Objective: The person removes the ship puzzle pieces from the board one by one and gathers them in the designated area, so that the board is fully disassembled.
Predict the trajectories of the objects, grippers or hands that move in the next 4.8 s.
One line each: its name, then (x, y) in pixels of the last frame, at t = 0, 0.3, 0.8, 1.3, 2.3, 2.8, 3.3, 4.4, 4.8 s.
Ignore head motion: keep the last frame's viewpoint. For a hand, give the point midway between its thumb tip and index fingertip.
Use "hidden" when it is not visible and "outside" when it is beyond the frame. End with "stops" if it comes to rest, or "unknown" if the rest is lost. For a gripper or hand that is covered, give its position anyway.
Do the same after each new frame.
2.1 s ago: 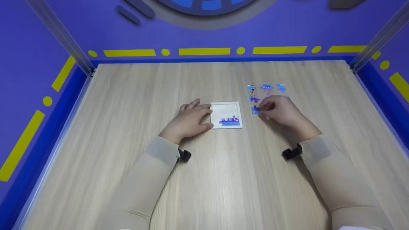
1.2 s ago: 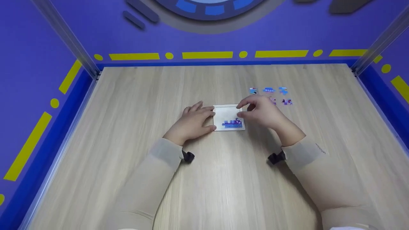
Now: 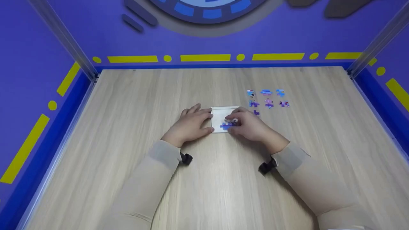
wide blue and purple ship puzzle piece: (226, 127) (226, 127) (226, 126) (226, 126) (226, 125) (227, 121) (240, 115) (273, 109) (274, 113)
right hand: (229, 127) (228, 128) (228, 129) (228, 129) (228, 128) (229, 123) (242, 118) (273, 112) (275, 115)

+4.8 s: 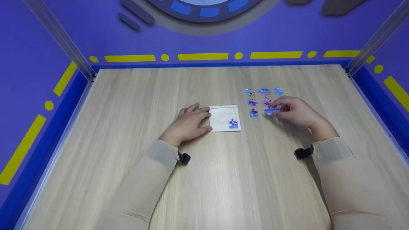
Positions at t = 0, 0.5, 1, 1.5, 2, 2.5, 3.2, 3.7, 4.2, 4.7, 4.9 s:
right hand: (273, 114) (271, 116) (271, 116) (272, 116) (269, 115) (255, 113) (241, 113) (235, 121) (233, 125) stops

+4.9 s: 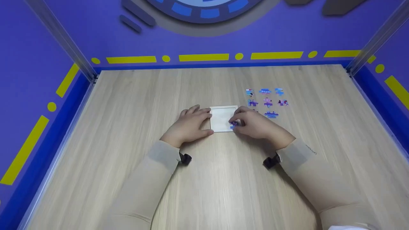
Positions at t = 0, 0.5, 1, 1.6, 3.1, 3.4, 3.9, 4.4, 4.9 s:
blue and pink corner puzzle piece: (234, 125) (234, 124) (235, 124) (235, 123) (253, 108) (265, 105) (279, 104) (287, 105) (290, 107)
right hand: (233, 128) (234, 128) (234, 128) (235, 127) (256, 111) (268, 108) (283, 104) (292, 106) (293, 108)

